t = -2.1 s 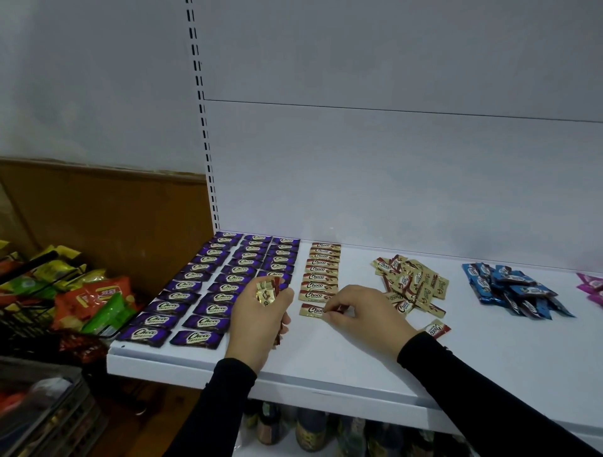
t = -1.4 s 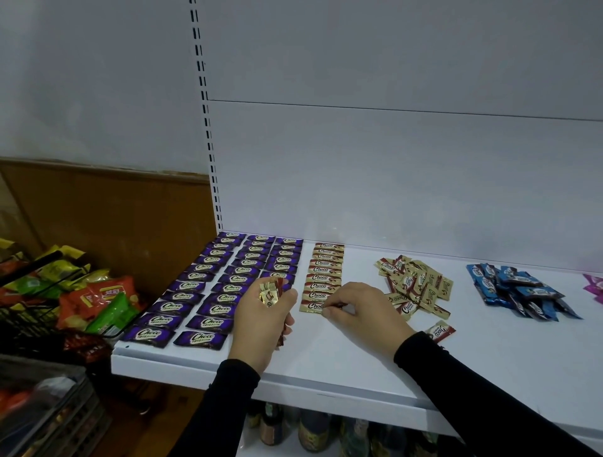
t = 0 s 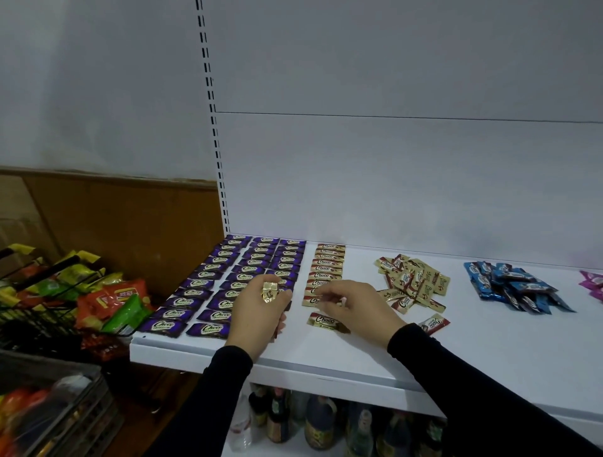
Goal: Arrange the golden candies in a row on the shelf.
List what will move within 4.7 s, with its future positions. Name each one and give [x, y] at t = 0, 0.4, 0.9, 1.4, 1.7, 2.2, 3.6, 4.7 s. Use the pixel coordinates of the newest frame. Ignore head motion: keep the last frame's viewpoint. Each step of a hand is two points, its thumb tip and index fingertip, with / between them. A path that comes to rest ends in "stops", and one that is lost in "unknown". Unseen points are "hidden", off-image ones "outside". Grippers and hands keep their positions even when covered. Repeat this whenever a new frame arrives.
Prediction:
golden Choco candy: [326, 322] [316, 317] [312, 312] [312, 311] [312, 312] hidden [313, 316] [313, 316]
golden Choco candy: hidden hidden hidden hidden hidden [311, 327] [315, 344] [312, 322]
small bunch of golden candies: [270, 292] [268, 292] [266, 294] [267, 294] [267, 294] [290, 304] [259, 296] [274, 305]
left hand: [285, 284]/[280, 274] [284, 285]/[278, 273] [282, 286]/[277, 275] [283, 288]/[278, 276] [284, 288]/[279, 278] [301, 305]/[306, 290] [279, 281]/[281, 285] [287, 314]/[288, 283]
right hand: [320, 302]/[314, 294] [329, 318]/[326, 320] [325, 312]/[319, 313] [324, 311]/[319, 312] [325, 308]/[321, 308] [315, 325]/[322, 308] [322, 342]/[315, 336] [317, 308]/[316, 307]

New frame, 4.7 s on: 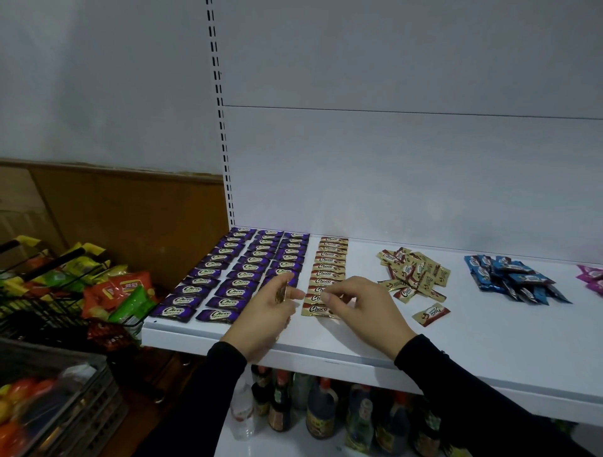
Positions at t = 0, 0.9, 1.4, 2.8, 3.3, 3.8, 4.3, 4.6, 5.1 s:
golden Choco candy: hidden [337, 294] [344, 306] [314, 321] stops
golden Choco candy: hidden hidden [284, 306] [282, 300] [286, 296] [325, 309] [321, 321] [316, 330] [314, 331]
left hand: [294, 301]/[294, 272] [275, 284]/[276, 288] [297, 314]/[284, 281] [285, 293]/[278, 276] [287, 291]/[282, 282] [317, 315]/[317, 306] [305, 309]/[306, 300] [312, 339]/[285, 302] [313, 345]/[285, 303]
right hand: [323, 295]/[321, 295] [347, 288]/[349, 280] [348, 319]/[346, 298] [321, 323]/[320, 320] [320, 313]/[321, 309] [339, 302]/[337, 295] [331, 332]/[334, 325] [327, 338]/[329, 329] [325, 337]/[324, 331]

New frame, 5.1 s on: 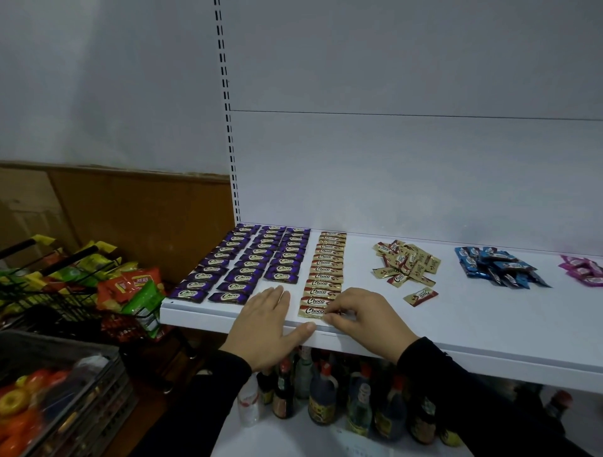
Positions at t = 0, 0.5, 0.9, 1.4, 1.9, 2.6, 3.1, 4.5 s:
golden Choco candy: [315, 312] [314, 311] hidden hidden hidden [325, 292] stops
large bunch of golden candies: [405, 261] [405, 261] [405, 261] [402, 260] [402, 260] [417, 249] [382, 245] [384, 253]
left hand: [313, 320]/[288, 287] [312, 313]/[287, 283] [368, 281]/[353, 256] [407, 253]/[374, 244] [400, 243]/[382, 243] [417, 264]/[409, 257] [392, 240]/[385, 237] [393, 237]/[384, 239]
right hand: [324, 313]/[323, 309] [329, 307]/[329, 305] [401, 276]/[398, 268] [412, 263]/[416, 266] [415, 257]/[415, 248] [435, 263]/[417, 244] [412, 259]/[411, 250] [405, 242]/[400, 243]

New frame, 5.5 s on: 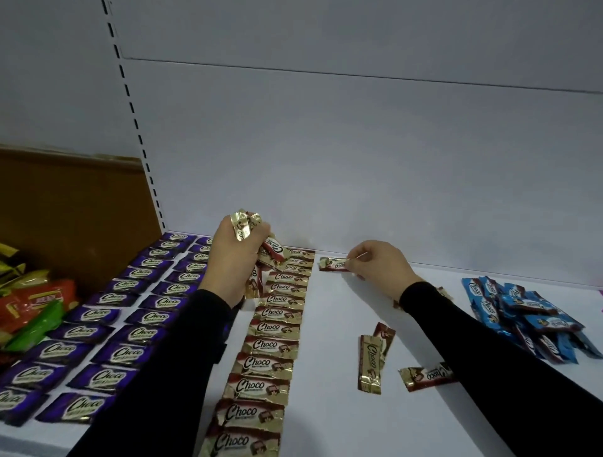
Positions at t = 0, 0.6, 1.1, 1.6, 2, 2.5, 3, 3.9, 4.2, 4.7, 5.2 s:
large bunch of golden candies: [256, 241] [251, 240] [252, 240] [258, 244] [266, 246] [270, 252] [267, 250] [267, 250] [268, 249] [271, 249] [264, 240]
golden Choco candy: [334, 265] [339, 270] [331, 260] [328, 256] stops
golden Choco candy: hidden hidden hidden hidden [291, 263] [318, 256] [333, 270] [327, 262] stops
left hand: [265, 222]/[261, 219] [258, 219]/[253, 215] [259, 220]/[254, 217] [267, 226]/[262, 223] [284, 232]/[277, 228] [290, 233]/[279, 227] [282, 231]/[272, 225] [282, 231]/[273, 228] [284, 231]/[274, 228] [284, 230]/[274, 226] [279, 228]/[274, 225]
right hand: [347, 262]/[348, 262] [351, 268]/[331, 266] [341, 261]/[345, 269] [337, 252]/[342, 264] [286, 259]/[295, 253] [324, 257]/[320, 239] [346, 264]/[346, 266] [336, 261]/[335, 263] [334, 261]/[332, 264] [328, 243]/[330, 246] [303, 273]/[305, 263]

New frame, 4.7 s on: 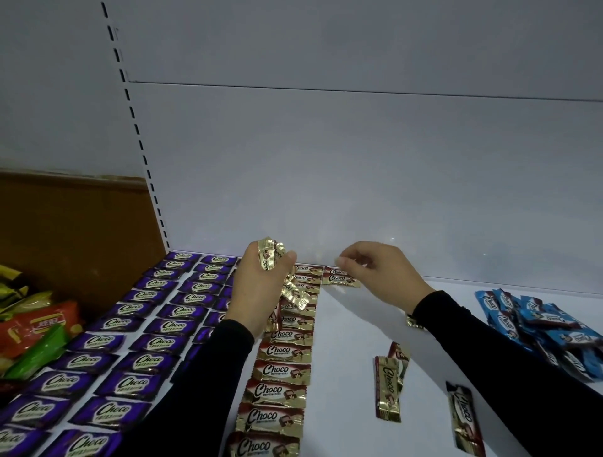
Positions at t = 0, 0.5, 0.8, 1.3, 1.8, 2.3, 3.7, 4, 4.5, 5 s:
large bunch of golden candies: [278, 267] [272, 258] [262, 256] [262, 257] [261, 257] [266, 257] [287, 259] [284, 262] [276, 260] [274, 260]
golden Choco candy: hidden [306, 285] [345, 309] [343, 307] [335, 285] [334, 285] [339, 289] stops
golden Choco candy: hidden hidden hidden hidden hidden hidden hidden [330, 260] [349, 318] [338, 298]
left hand: [291, 248]/[281, 243] [286, 246]/[281, 243] [275, 244]/[271, 243] [274, 243]/[270, 244] [273, 244]/[271, 244] [280, 247]/[278, 245] [303, 253]/[301, 254] [302, 250]/[299, 253] [288, 247]/[288, 251] [289, 247]/[287, 251]
right hand: [336, 259]/[339, 263] [313, 292]/[314, 281] [364, 309]/[353, 311] [350, 304]/[347, 306] [344, 284]/[339, 284] [347, 283]/[344, 282] [332, 270]/[330, 269] [336, 277]/[335, 273] [362, 311]/[358, 305] [349, 297]/[345, 296]

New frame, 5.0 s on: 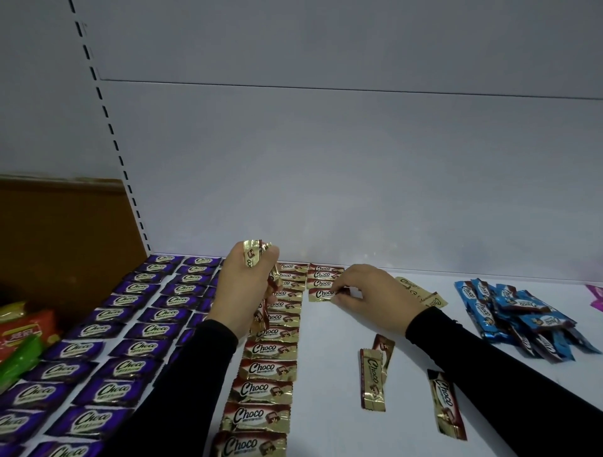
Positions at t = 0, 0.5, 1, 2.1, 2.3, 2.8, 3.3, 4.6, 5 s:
large bunch of golden candies: [258, 258] [260, 258] [295, 274] [269, 266] [268, 266] [268, 266] [269, 267] [287, 322] [283, 322]
golden Choco candy: hidden hidden [308, 287] [332, 315] [333, 315] [322, 305] [320, 303] hidden hidden
left hand: [272, 245]/[271, 249] [274, 247]/[273, 251] [311, 276]/[310, 268] [285, 262]/[285, 257] [284, 260]/[285, 255] [285, 260]/[286, 255] [286, 261]/[285, 256] [318, 272]/[318, 266] [310, 268]/[315, 268]
right hand: [334, 292]/[330, 292] [333, 284]/[331, 282] [312, 273]/[309, 273] [334, 315]/[326, 305] [346, 316]/[337, 303] [333, 304]/[324, 297] [332, 301]/[326, 300] [297, 309]/[309, 285] [307, 303]/[315, 285]

